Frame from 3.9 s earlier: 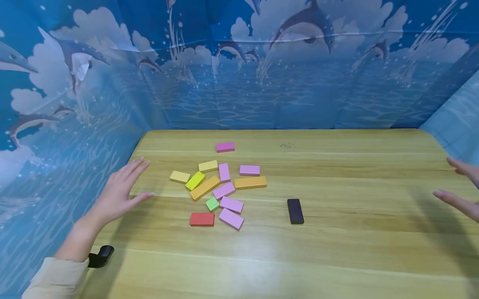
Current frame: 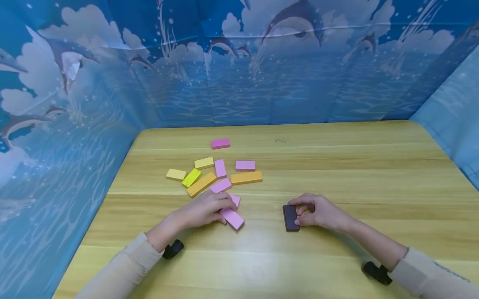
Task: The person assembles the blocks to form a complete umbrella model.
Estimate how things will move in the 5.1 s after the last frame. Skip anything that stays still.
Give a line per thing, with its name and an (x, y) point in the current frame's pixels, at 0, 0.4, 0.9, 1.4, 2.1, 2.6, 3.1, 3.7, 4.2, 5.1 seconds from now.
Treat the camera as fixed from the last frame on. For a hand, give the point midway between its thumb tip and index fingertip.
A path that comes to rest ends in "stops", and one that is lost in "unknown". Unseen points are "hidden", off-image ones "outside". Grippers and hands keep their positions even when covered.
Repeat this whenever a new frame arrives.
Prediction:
dark brown block: (290, 218) (290, 222) (290, 225) (289, 229) (287, 232) stops
light pink block: (232, 218) (235, 209) (244, 204) (258, 201) (273, 204) (277, 206) (278, 205) (282, 206) stops
left hand: (239, 217) (242, 208) (250, 203) (263, 199) (279, 201) (285, 203) (285, 198) (289, 200) stops
right hand: (300, 214) (300, 217) (299, 220) (298, 224) (295, 228) (296, 226) (295, 224) (296, 220) stops

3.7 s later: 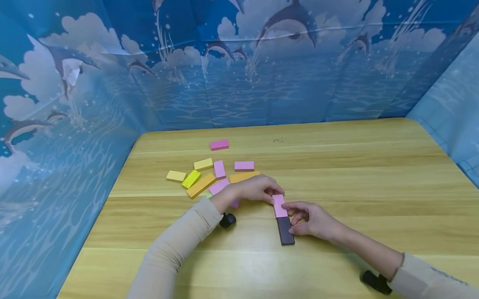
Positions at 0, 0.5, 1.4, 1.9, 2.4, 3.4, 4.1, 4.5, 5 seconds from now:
left hand: (287, 198) (288, 198) (287, 199) (281, 198) (253, 195) (236, 200) (238, 202) stops

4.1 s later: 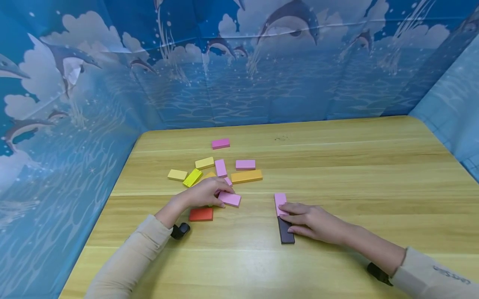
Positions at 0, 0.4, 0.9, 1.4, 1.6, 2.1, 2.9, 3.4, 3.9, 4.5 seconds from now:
light pink block: (230, 199) (230, 199) (233, 198) (239, 194) (242, 194) (252, 193) (269, 188) (274, 185) stops
left hand: (238, 201) (238, 201) (240, 199) (247, 196) (250, 195) (259, 194) (276, 185) (282, 181) stops

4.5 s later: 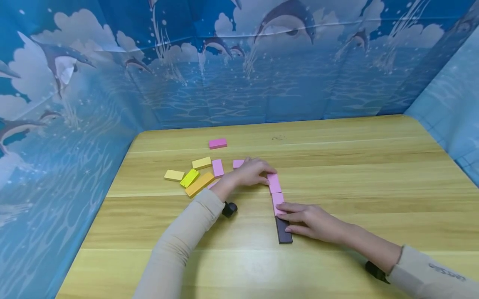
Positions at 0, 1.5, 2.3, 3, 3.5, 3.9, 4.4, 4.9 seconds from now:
left hand: (282, 178) (282, 179) (281, 194) (295, 212) stops
right hand: (289, 222) (288, 223) (299, 190) (294, 178) (281, 172) (267, 170) (260, 172) (259, 174)

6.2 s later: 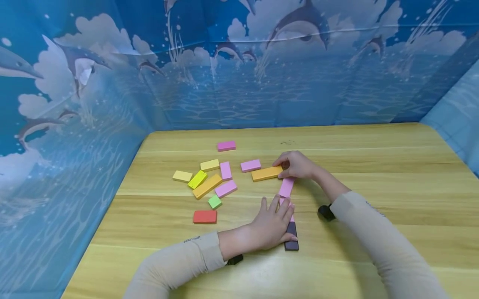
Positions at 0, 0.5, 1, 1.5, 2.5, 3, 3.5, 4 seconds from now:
long orange block: (267, 173) (302, 171) (304, 176) (297, 174) stops
right hand: (284, 172) (318, 170) (321, 176) (314, 177) stops

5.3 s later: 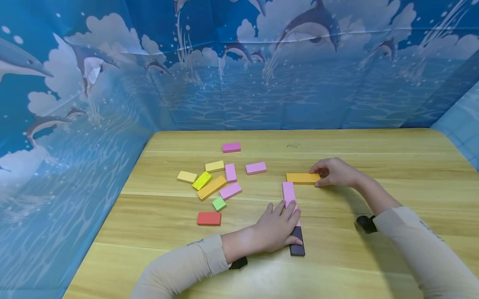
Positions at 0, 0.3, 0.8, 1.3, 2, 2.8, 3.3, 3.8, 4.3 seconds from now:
left hand: (309, 225) (309, 225) (302, 218) (257, 195) (212, 191) (210, 195) (211, 196) (209, 195) (208, 192)
right hand: (320, 180) (319, 180) (322, 172) (311, 189) (298, 212) (297, 216) unknown

